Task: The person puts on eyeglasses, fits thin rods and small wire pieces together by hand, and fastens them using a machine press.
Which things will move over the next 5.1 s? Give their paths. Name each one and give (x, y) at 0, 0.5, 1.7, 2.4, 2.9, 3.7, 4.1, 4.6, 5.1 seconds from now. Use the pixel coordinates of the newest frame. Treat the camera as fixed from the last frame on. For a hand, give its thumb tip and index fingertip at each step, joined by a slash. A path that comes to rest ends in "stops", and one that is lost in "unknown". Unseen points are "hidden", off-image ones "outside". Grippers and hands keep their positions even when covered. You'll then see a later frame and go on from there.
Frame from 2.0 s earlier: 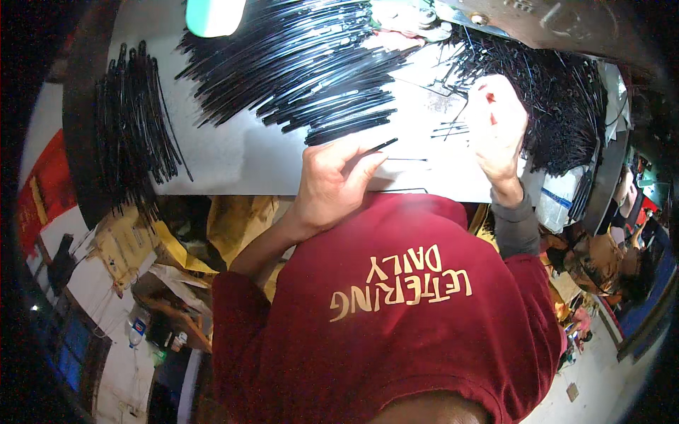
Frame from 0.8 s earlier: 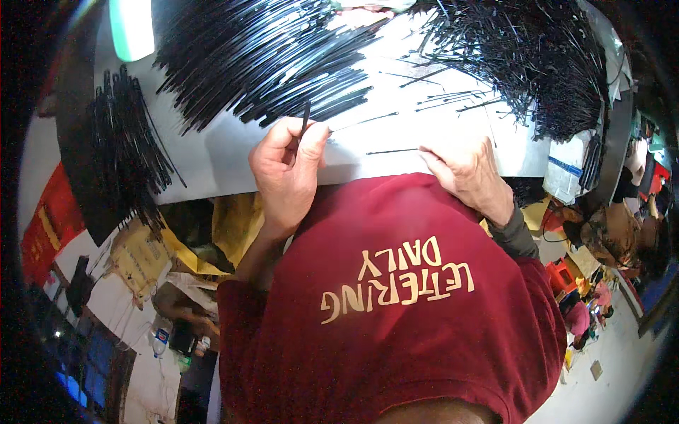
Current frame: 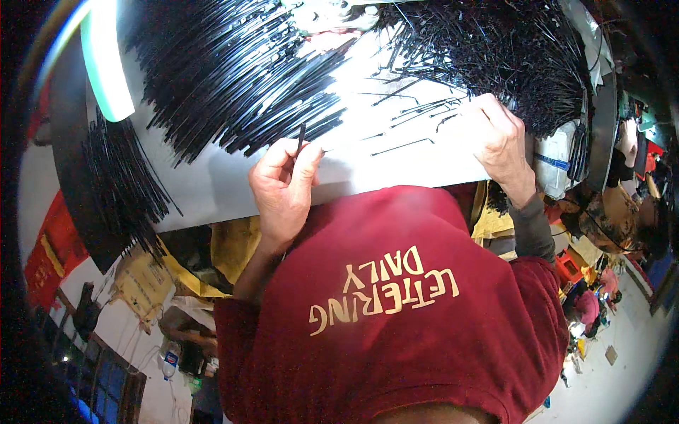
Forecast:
short black rod: (299, 143) (306, 141) (299, 142) (310, 139) (301, 136) (304, 131) (306, 127) (309, 134) (305, 139)
thin hooked wire: (402, 146) (402, 146) (402, 146) (462, 127) (409, 140) hidden hidden hidden hidden
left hand: (317, 149)/(317, 156) (322, 146)/(322, 155) (316, 146)/(316, 154) (323, 145)/(324, 154) (317, 140)/(319, 151) (318, 141)/(320, 146) (320, 136)/(322, 141) (321, 138)/(325, 150) (320, 146)/(320, 152)
right hand: (464, 126)/(465, 112) (463, 141)/(453, 123) (449, 147)/(448, 131) (469, 133)/(469, 137) (434, 145)/(433, 130) (390, 75)/(392, 73) (387, 69)/(404, 73) (392, 66)/(409, 70) (421, 102)/(430, 102)

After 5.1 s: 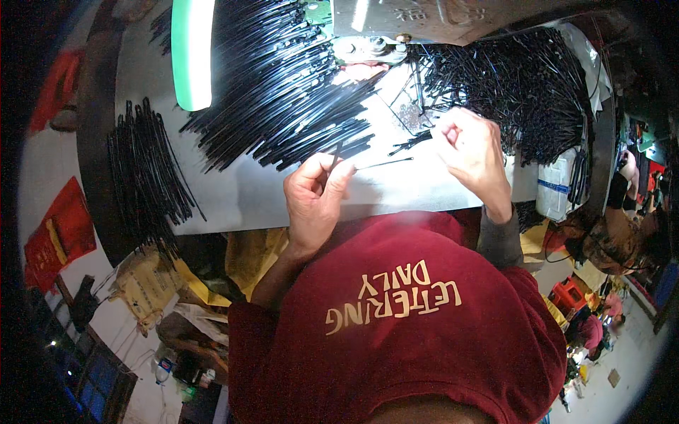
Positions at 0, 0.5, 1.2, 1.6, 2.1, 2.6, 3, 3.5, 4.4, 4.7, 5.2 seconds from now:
short black rod: (335, 159) (343, 169) (361, 165) (363, 165) (369, 162) (363, 164) (367, 162) (366, 164) (383, 147) (379, 141) (365, 148)
thin wire with black tip: (384, 163) (394, 169) (402, 176) (403, 176) (407, 175) (401, 178) (404, 177) (404, 178) (413, 175) hidden hidden
thin bent wire: hidden hidden hidden hidden hidden hidden hidden hidden (368, 136) (369, 125) (351, 141)
left hand: (349, 167)/(348, 172) (359, 166)/(361, 175) (373, 170)/(371, 177) (373, 171)/(373, 178) (378, 170)/(380, 174) (373, 172)/(373, 176) (376, 171)/(375, 178) (374, 171)/(374, 177) (391, 160)/(392, 164) (386, 159)/(390, 164) (380, 162)/(383, 174)
right hand: (439, 132)/(446, 132) (420, 109)/(428, 111) (456, 157)/(459, 152) (421, 121)/(425, 117) (412, 117)/(417, 115) (419, 116)/(424, 109) (411, 119)/(418, 104) (416, 112)/(420, 107) (409, 155)/(404, 156) (405, 150)/(400, 152) (390, 163)/(385, 153)

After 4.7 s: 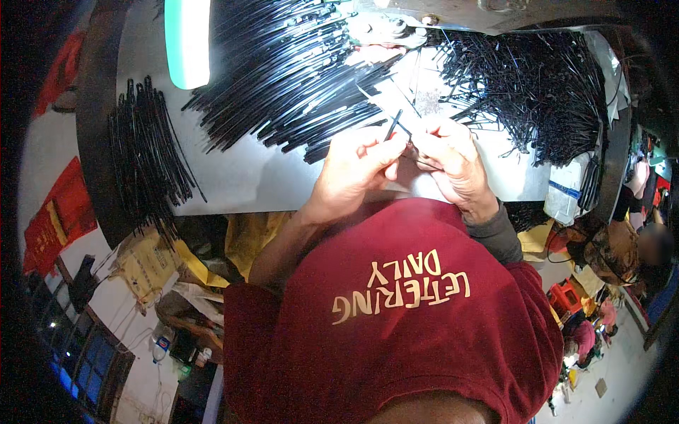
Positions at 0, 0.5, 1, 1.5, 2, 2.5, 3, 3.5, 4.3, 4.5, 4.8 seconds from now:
short black rod: (392, 127) (377, 134) (377, 137) (402, 153) (411, 167) (424, 159) (353, 127) (342, 126) (387, 87) (385, 56) (381, 44)
thin wire with black tip: hidden hidden hidden hidden (429, 208) (425, 194) (404, 166) (401, 143) hidden hidden hidden
thin bent wire: (383, 110) (362, 125) (367, 128) (402, 149) (407, 155) (429, 153) hidden hidden hidden hidden hidden
left hand: (399, 147)/(402, 152) (392, 149)/(394, 162) (393, 155)/(394, 169) (414, 176)/(411, 184) (421, 185)/(418, 197) (411, 171)/(405, 187) (378, 146)/(383, 155) (364, 132)/(374, 139) (371, 86)/(379, 102) (374, 64)/(384, 72) (376, 64)/(380, 60)
right hand: (418, 139)/(414, 141) (402, 151)/(397, 140) (404, 157)/(401, 146) (470, 135)/(470, 131) (447, 153)/(442, 135) (448, 125)/(444, 118) (433, 172)/(429, 160) (443, 140)/(437, 137) (419, 101)/(406, 103) (407, 106)/(394, 94) (402, 97)/(389, 78)

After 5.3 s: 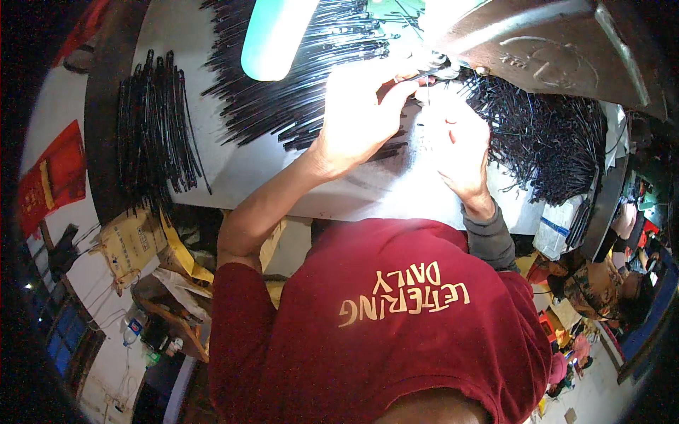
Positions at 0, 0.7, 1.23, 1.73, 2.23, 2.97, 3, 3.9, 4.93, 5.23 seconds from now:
short black rod: (418, 75) hidden hidden hidden (397, 162) (439, 170) (439, 165) (448, 104) (458, 90) hidden
long black hinged rib assembly: hidden hidden hidden hidden hidden (409, 88) (412, 86) (416, 67) (402, 86) (397, 92)
left hand: (409, 89)/(417, 75) (416, 84)/(428, 65) (411, 91)/(427, 61) (406, 95)/(430, 72) (312, 32)/(317, 22) (388, 107)/(407, 81) (390, 105)/(411, 80) (399, 82)/(412, 57) (413, 92)/(429, 63) (389, 109)/(386, 110)
right hand: (432, 117)/(424, 114) (440, 100)/(429, 89) (438, 86)/(431, 77) (439, 84)/(424, 71) (403, 172)/(390, 155) (449, 178)/(449, 167) (446, 176)/(447, 167) (431, 106)/(427, 96) (442, 94)/(432, 91) (434, 113)/(416, 87)

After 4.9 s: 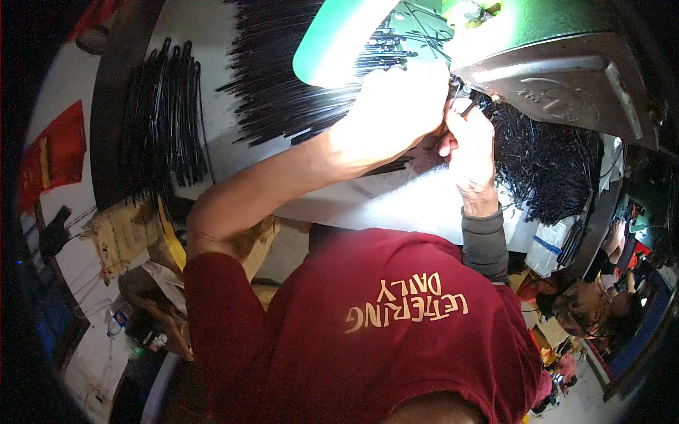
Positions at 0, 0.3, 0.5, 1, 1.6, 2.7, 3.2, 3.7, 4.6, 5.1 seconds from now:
long black hinged rib assembly: (417, 103) (412, 108) (404, 105) (406, 103) (428, 65) (432, 65) (430, 67) (428, 104) (418, 184) (399, 166)
left hand: (425, 109)/(443, 83) (403, 124)/(399, 124) (392, 118)/(388, 134) (392, 113)/(390, 137) (403, 56)/(414, 57) (418, 69)/(422, 60) (416, 76)/(421, 65) (390, 61)/(405, 66) (409, 140)/(410, 138) (416, 113)/(424, 103)
right hand: (452, 114)/(442, 110) (444, 131)/(428, 104) (436, 128)/(422, 98) (417, 123)/(415, 91) (502, 109)/(487, 87) (479, 106)/(477, 85) (463, 101)/(472, 88) (487, 134)/(472, 119) (572, 160)/(578, 155) (446, 131)/(443, 109)

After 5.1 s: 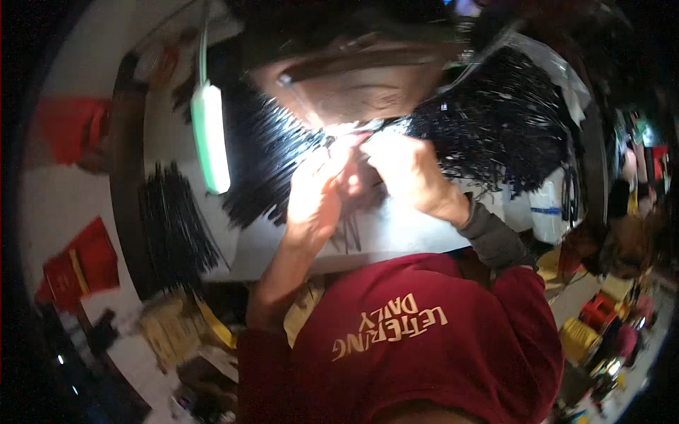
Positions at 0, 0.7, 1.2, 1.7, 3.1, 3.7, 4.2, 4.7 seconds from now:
long black hinged rib assembly: (345, 207) (347, 193) (349, 193) (345, 190) (356, 174) (358, 179) (346, 183) (324, 208)
long thin black rod: hidden (410, 197) (408, 192) hidden (376, 197) (383, 199) (361, 203) (340, 211)
left hand: (338, 160)/(347, 147) (360, 148)/(354, 127) (360, 136)/(357, 118) (359, 138)/(359, 116) (366, 125)/(357, 114) (365, 123)/(357, 113) (348, 127)/(347, 118) (332, 161)/(323, 147)
right hand: (378, 159)/(367, 143) (375, 140)/(369, 137) (382, 130)/(373, 132) (382, 124)/(379, 143) (370, 147)/(368, 168) (376, 144)/(370, 165) (361, 186)/(359, 200) (358, 198)/(355, 192)

